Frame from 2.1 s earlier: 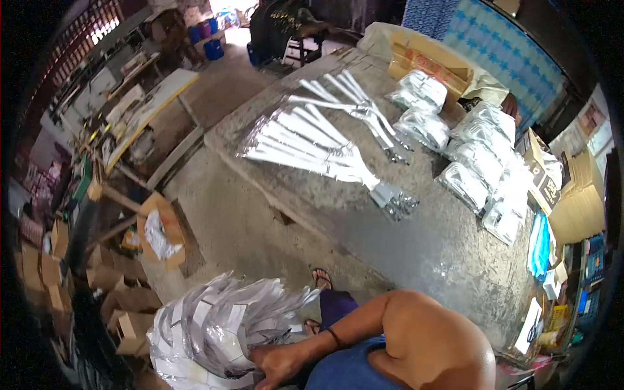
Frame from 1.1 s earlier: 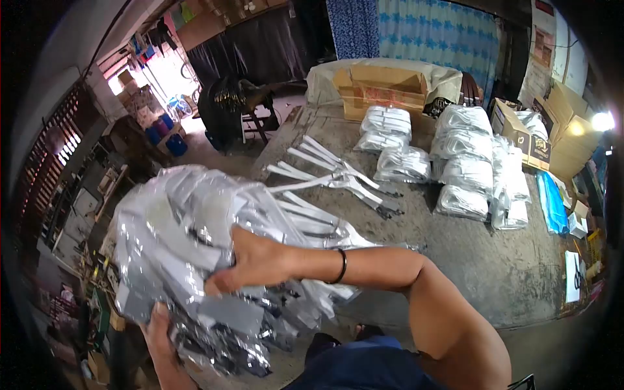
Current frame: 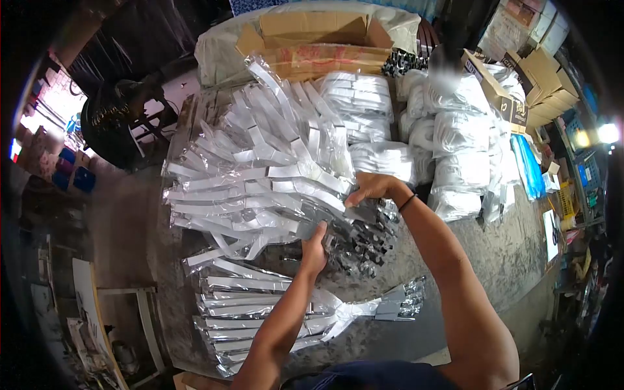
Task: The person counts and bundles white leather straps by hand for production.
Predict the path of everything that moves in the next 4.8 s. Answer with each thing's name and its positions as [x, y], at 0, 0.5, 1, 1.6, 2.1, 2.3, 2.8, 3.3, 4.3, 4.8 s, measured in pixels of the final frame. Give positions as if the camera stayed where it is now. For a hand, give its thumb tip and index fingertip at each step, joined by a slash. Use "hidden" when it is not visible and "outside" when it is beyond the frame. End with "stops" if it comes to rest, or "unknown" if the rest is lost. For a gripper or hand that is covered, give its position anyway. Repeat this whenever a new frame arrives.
large pile of wrapped white straps: [278, 175] [298, 185] [291, 194] [277, 179] stops
single wrapped white Y-shaped strap: hidden hidden hidden hidden [296, 195] [300, 190] [290, 204] [337, 296] [321, 323] [332, 329]
left hand: [319, 223]/[327, 220] [302, 203]/[322, 197] [317, 231]/[326, 233] [287, 325]/[282, 315] [306, 320]/[300, 309] [305, 310]/[300, 298] [297, 260]/[308, 252] [345, 287]/[344, 278] [267, 310]/[310, 278] [257, 302]/[305, 267]
right hand: [347, 207]/[347, 196] [332, 188]/[347, 183] [396, 213]/[404, 189] [424, 313]/[425, 309] [341, 224]/[340, 214] [334, 209]/[335, 196] [337, 225]/[335, 213] [354, 327]/[351, 323] [339, 352]/[337, 345] [364, 364]/[360, 356]

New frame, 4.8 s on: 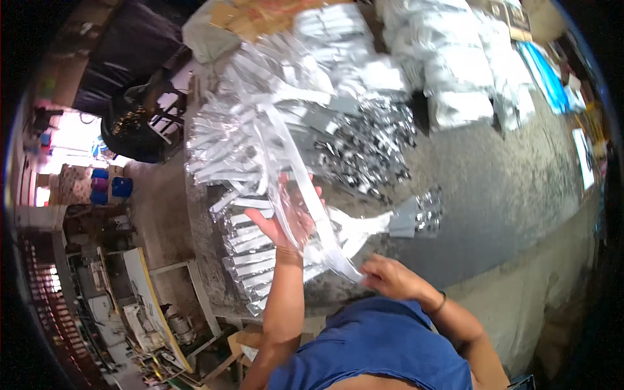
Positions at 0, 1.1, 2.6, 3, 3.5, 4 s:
single wrapped white Y-shaped strap: [317, 234] [250, 197] [320, 259] [314, 256] hidden hidden
small bundle of wrapped white straps: hidden hidden hidden hidden [273, 158] [260, 181]
left hand: [246, 212]/[285, 173] [194, 185]/[180, 179] [331, 253]/[322, 238] [301, 202]/[299, 194] [273, 175]/[285, 169] [230, 189]/[252, 162]
right hand: [366, 282]/[362, 272] [324, 203]/[322, 195] [380, 258]/[376, 244] [320, 163]/[313, 145] [309, 173]/[302, 155] [297, 213]/[291, 187]

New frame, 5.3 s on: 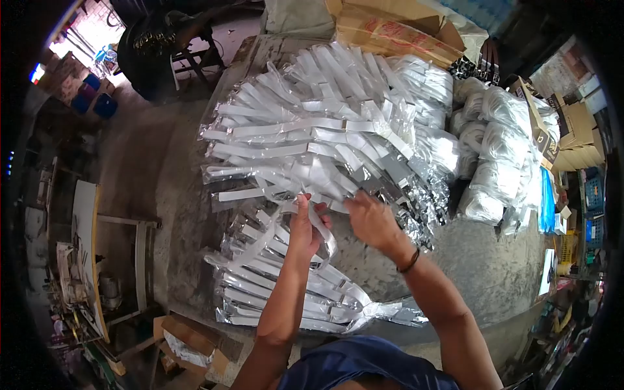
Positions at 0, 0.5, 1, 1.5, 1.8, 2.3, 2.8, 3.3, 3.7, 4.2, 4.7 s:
small bundle of wrapped white straps: [304, 213] [305, 203] [305, 211] [313, 211] [321, 202] [322, 211] [331, 204] [331, 208] [265, 210] [141, 231] [257, 212]
left hand: [299, 195]/[310, 197] [311, 195]/[303, 182] [316, 205]/[320, 201] [327, 207]/[331, 204] [334, 200]/[340, 195] [328, 207]/[334, 198] [323, 203]/[338, 194] [325, 214]/[338, 198] [253, 234]/[256, 192] [95, 289]/[75, 240] [263, 219]/[266, 193]
right hand: [355, 211]/[349, 203] [360, 196]/[358, 185] [372, 160]/[373, 148] [370, 157]/[368, 153] [360, 207]/[361, 202] [357, 190]/[360, 172] [374, 218]/[362, 198] [378, 158]/[391, 129] [404, 106]/[402, 93] [396, 141]/[397, 127] [370, 151]/[371, 139]

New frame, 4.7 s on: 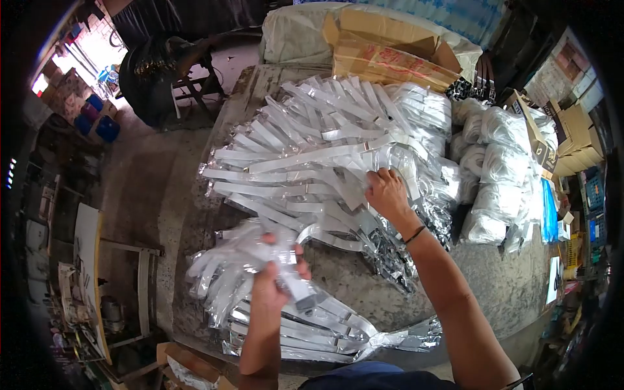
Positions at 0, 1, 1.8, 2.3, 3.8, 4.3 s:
small bundle of wrapped white straps: [263, 258] [308, 249] [306, 277] [366, 298] outside hidden
left hand: [269, 265]/[271, 238] [314, 242]/[328, 227] [323, 295]/[335, 271] [372, 298]/[386, 291] unknown
right hand: [372, 187]/[372, 175] [346, 295]/[341, 275] [391, 259]/[383, 238] [380, 355]/[388, 332] outside unknown

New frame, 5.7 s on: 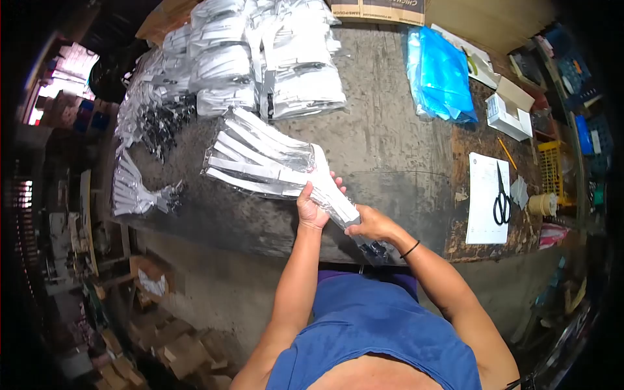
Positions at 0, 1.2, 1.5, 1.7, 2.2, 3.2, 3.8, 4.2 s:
small bundle of wrapped white straps: [307, 175] [322, 166] [324, 164] [324, 165] [324, 164] [297, 159] [183, 149] [143, 125]
left hand: [307, 181]/[324, 168] [329, 174]/[334, 166] [326, 174]/[335, 166] [327, 172]/[335, 165] [324, 169]/[335, 161] [316, 170]/[324, 146] [129, 138]/[150, 111] [101, 124]/[124, 92]
right hand: [346, 232]/[348, 214] [349, 183]/[351, 150] [351, 178]/[348, 149] [350, 184]/[350, 142] [348, 186]/[353, 144] [344, 209]/[356, 149] [209, 199]/[202, 143] [171, 167]/[177, 126]

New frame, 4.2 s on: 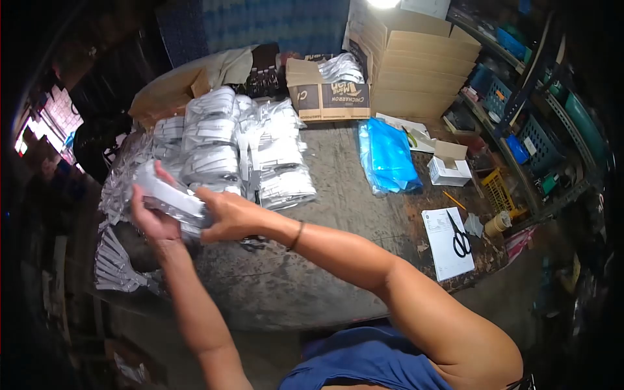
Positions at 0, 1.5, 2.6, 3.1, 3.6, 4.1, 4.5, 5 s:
small bundle of wrapped white straps: [175, 200] [288, 250] stops
clear plastic bag: hidden hidden [395, 187] [454, 161] [441, 163] [435, 207] [411, 275] [322, 340]
left hand: [137, 187]/[156, 166] [370, 236]/[364, 230] [396, 188]/[395, 180] [397, 179]/[394, 176] [440, 143]/[430, 143] [426, 191]/[421, 195] [380, 269]/[389, 280] [284, 317]/[286, 309]
right hand: [208, 236]/[209, 205] [386, 178]/[390, 177] [405, 183]/[403, 183] [470, 142]/[470, 143] [456, 133]/[449, 144] [463, 191]/[467, 181] [432, 249]/[426, 256] [389, 340]/[395, 334]

